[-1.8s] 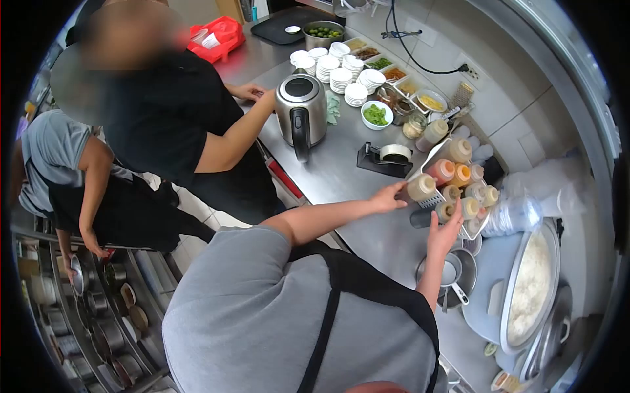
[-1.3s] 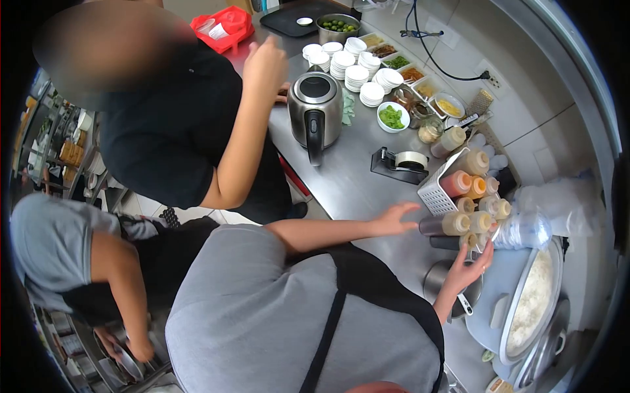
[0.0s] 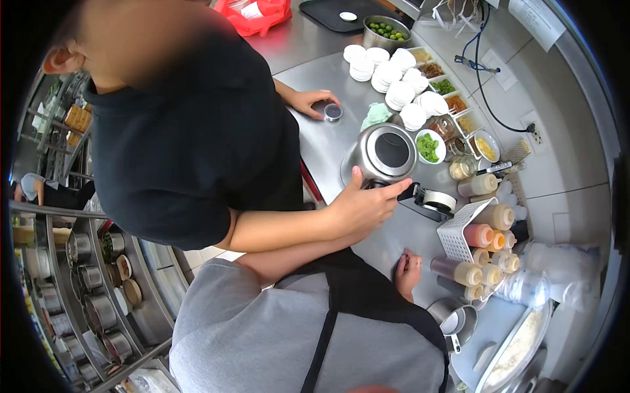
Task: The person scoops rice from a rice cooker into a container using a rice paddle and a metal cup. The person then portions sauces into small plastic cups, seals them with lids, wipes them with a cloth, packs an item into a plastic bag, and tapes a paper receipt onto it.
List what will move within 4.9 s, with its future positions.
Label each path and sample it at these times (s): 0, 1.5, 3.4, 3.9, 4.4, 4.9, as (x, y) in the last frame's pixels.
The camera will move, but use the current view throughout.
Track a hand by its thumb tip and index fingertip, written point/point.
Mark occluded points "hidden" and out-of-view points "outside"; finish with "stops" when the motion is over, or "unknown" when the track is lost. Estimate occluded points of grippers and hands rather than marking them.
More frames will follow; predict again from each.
steel electric kettle: (379, 160) (394, 155) hidden hidden hidden hidden
left hand: (359, 189)/(391, 184) (374, 189)/(366, 187) unknown

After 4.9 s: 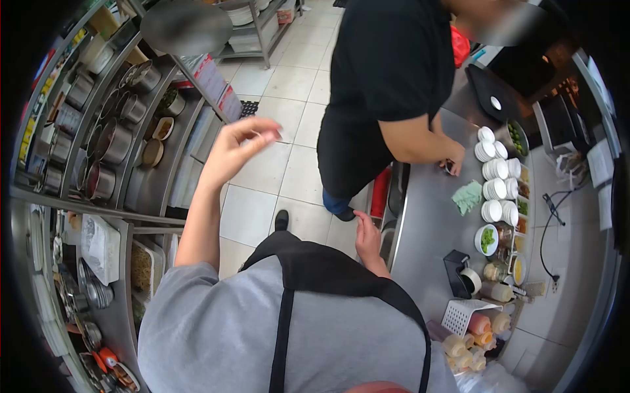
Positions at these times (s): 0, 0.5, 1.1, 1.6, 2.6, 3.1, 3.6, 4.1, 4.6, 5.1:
clear jar of white sauce: hidden hidden hidden hidden hidden hidden (361, 84) (320, 29) (246, 66) (269, 120)
round yellow jar lid: hidden hidden hidden hidden hidden hidden (360, 88) (309, 32) (231, 76) (263, 138)
left hand: (270, 137)/(275, 131) (149, 128)/(156, 123) (193, 25)/(204, 27) outside (359, 13)/(357, 17) (366, 15)/(363, 19) (356, 26)/(354, 31) (339, 34)/(318, 44) (265, 71)/(245, 90) (300, 121)/(280, 155)
right hand: (361, 222)/(356, 216) (264, 135)/(269, 129) (304, 80)/(307, 85) (344, 70)/(345, 75) (422, 154)/(430, 164) (389, 129)/(390, 132) (354, 85)/(356, 94) (299, 24)/(308, 39) (242, 53)/(219, 85) (266, 107)/(258, 145)

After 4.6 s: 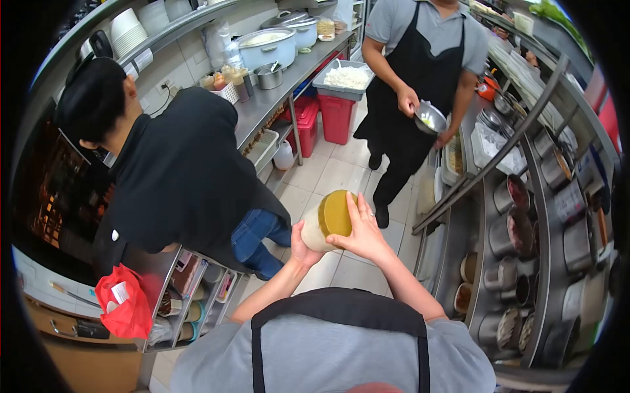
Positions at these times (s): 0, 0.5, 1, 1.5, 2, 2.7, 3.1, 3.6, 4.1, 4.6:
clear jar of white sauce: (321, 228) (298, 152) (269, 128) (273, 111) (265, 99) (263, 103) (253, 102) (243, 103) stops
round yellow jar lid: (340, 217) (303, 135) (264, 112) (273, 98) (263, 84) (257, 86) (247, 85) (238, 76) (221, 84) (233, 122)
left hand: (300, 219)/(326, 208) (277, 147)/(297, 139) (251, 128)/(268, 121) (258, 114)/(267, 108) (253, 94)/(254, 103) (261, 97)/(267, 85) (262, 91)/(252, 83) (248, 80)/(228, 78) (220, 86)/(215, 92) (224, 135)/(227, 136)
right hand: (325, 243)/(348, 196) (297, 149)/(303, 117) (264, 122)/(259, 101) (281, 106)/(265, 91) (270, 95)/(257, 85) (272, 100)/(255, 98) (257, 101)/(250, 95) (247, 103)/(239, 94) (260, 96)/(248, 96) (205, 65)/(206, 64)

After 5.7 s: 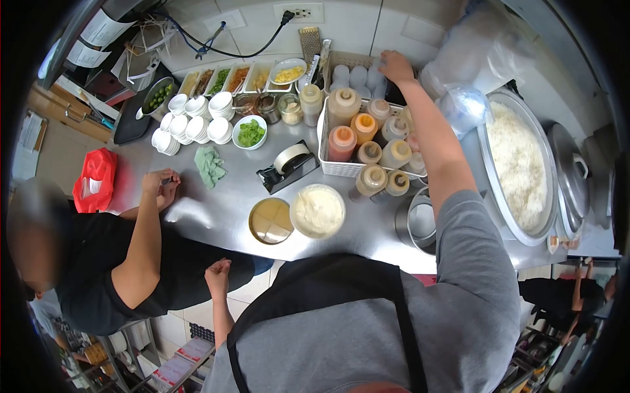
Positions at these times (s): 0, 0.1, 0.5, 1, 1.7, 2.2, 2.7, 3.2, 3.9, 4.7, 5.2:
small clear cup for white sauce: hidden hidden (360, 67) (266, 216) (282, 239) (286, 240) (288, 240) (278, 235) (302, 218) (295, 219) (267, 216)
small clear cup lid: hidden hidden hidden (234, 224) (264, 241) (263, 242) (265, 244) (255, 242) (270, 231) (266, 231) (242, 230)
white plastic spoon: hidden hidden hidden hidden (307, 220) (313, 224) (328, 224) (324, 225) (311, 236) (319, 221) (332, 227)
left hand: (229, 263)/(229, 266) (227, 261)/(228, 263) (274, 226)/(270, 196) (237, 216)/(253, 200) (272, 240)/(281, 228) (273, 240)/(282, 228) (274, 244)/(282, 231) (263, 241)/(270, 227) (277, 229)/(290, 207) (272, 229)/(286, 209) (247, 226)/(259, 207)
right hand: (380, 68)/(381, 56) (381, 65)/(382, 54) (344, 70)/(347, 40) (303, 200)/(309, 192) (318, 217)/(319, 214) (322, 220)/(321, 219) (345, 220)/(342, 219) (353, 222)/(347, 223) (342, 226)/(334, 222) (361, 222)/(351, 218) (350, 220)/(346, 221)

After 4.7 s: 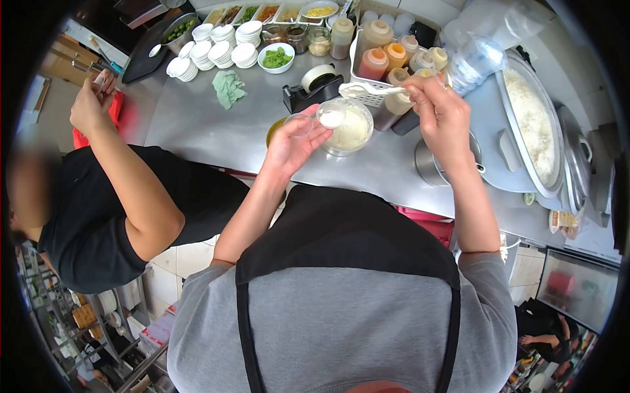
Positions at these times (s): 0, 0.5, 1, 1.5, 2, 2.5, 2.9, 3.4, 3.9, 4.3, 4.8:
small clear cup for white sauce: (331, 115) (300, 112) (314, 123) (329, 114) (316, 116) (332, 118) (324, 105) (311, 109) (309, 107) (289, 101) (256, 89)
small clear cup lid: (297, 126) (270, 125) (284, 132) (297, 125) (286, 129) (296, 124) (285, 112) (309, 106) (309, 105) (289, 99) (256, 87)
white plastic spoon: (372, 90) (360, 140) (370, 113) (352, 103) (358, 118) hidden hidden hidden hidden hidden hidden
left hand: (307, 119)/(319, 108) (279, 116)/(290, 106) (295, 125)/(302, 112) (307, 118)/(317, 107) (293, 120)/(305, 109) (301, 117)/(319, 106) (285, 111)/(307, 110) (302, 107)/(304, 104) (304, 106)/(303, 101) (283, 98)/(282, 96) (251, 86)/(249, 87)
right hand: (413, 94)/(405, 87) (379, 134)/(375, 136) (401, 110)/(394, 111) (379, 95)/(376, 93) (378, 110)/(377, 107) (329, 136)/(332, 87) (320, 119)/(332, 73) (307, 122)/(312, 78) (305, 99)/(306, 98) (282, 93)/(285, 95) (248, 83)/(253, 85)

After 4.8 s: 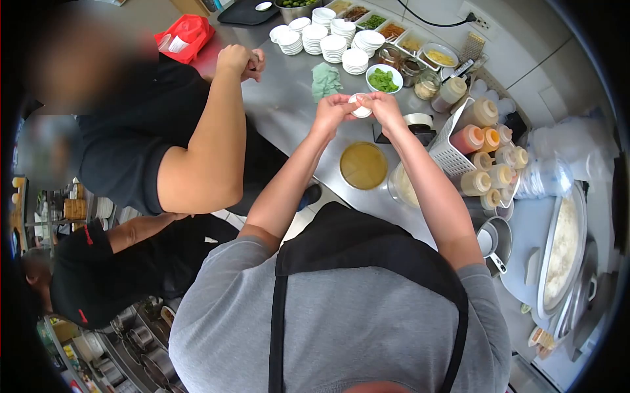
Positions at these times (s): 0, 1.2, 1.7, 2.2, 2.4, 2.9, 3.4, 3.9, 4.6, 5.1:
round yellow jar lid: (363, 165) (395, 167) (426, 182) (422, 180) stops
small clear cup for white sauce: (361, 106) (350, 126) stops
small clear cup lid: (361, 104) (350, 124) stops
small lidded cup of dark sauce: hidden (313, 132) (313, 132) (313, 132) (313, 132) (315, 129) (316, 132) (394, 136) (478, 188) (482, 183)
left hand: (359, 102)/(355, 100) (359, 145)/(373, 149) (416, 165)/(408, 153) (403, 161)/(398, 148) (374, 171)/(368, 157) (333, 176)/(335, 172) (312, 155)/(317, 151) (379, 124)/(395, 113) (437, 148)/(449, 133) (439, 145)/(452, 129)
right hand: (357, 96)/(359, 100) (411, 166)/(414, 154) (449, 187)/(445, 179) (439, 180)/(448, 166) (409, 166)/(410, 153) (329, 134)/(326, 127) (328, 144)/(325, 134) (401, 146)/(403, 137) (455, 170)/(460, 167) (461, 163)/(466, 161)

